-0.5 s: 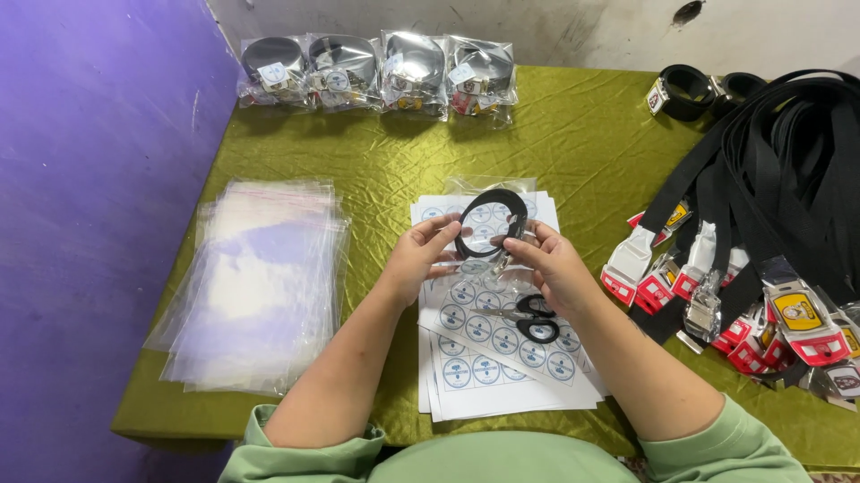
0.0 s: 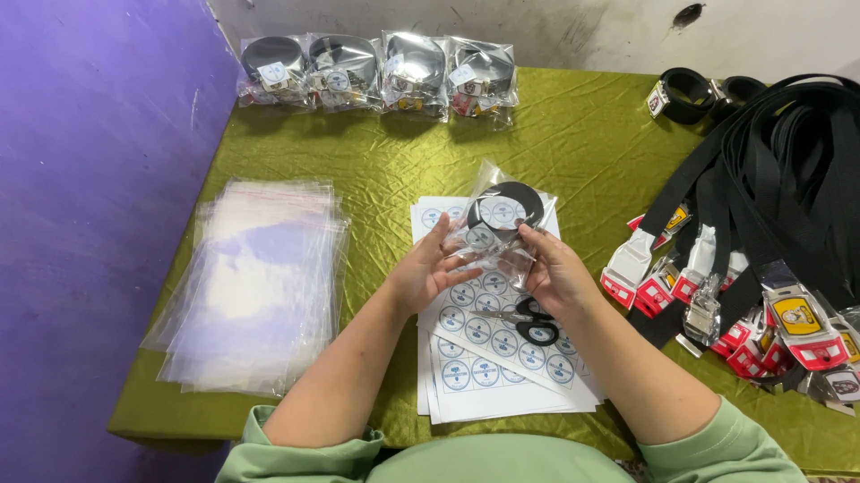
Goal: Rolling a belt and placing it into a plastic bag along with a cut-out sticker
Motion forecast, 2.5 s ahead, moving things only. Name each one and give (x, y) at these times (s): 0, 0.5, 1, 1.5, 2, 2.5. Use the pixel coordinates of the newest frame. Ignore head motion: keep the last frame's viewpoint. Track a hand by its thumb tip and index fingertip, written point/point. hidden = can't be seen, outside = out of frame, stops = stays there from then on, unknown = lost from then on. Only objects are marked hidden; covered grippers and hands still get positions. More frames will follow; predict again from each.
rolled black belt in clear plastic bag with sticker: (501, 225) (503, 229) (491, 229) (488, 226) (474, 210) (491, 235)
left hand: (446, 212)/(471, 219) (441, 213)/(471, 219) (464, 233)/(465, 220) (462, 232)/(462, 217) (443, 210)/(454, 204) (464, 236)/(467, 223)
right hand: (523, 230)/(517, 228) (523, 224)/(520, 226) (504, 240)/(506, 225) (505, 240)/(504, 226) (536, 201)/(527, 202) (520, 241)/(511, 237)

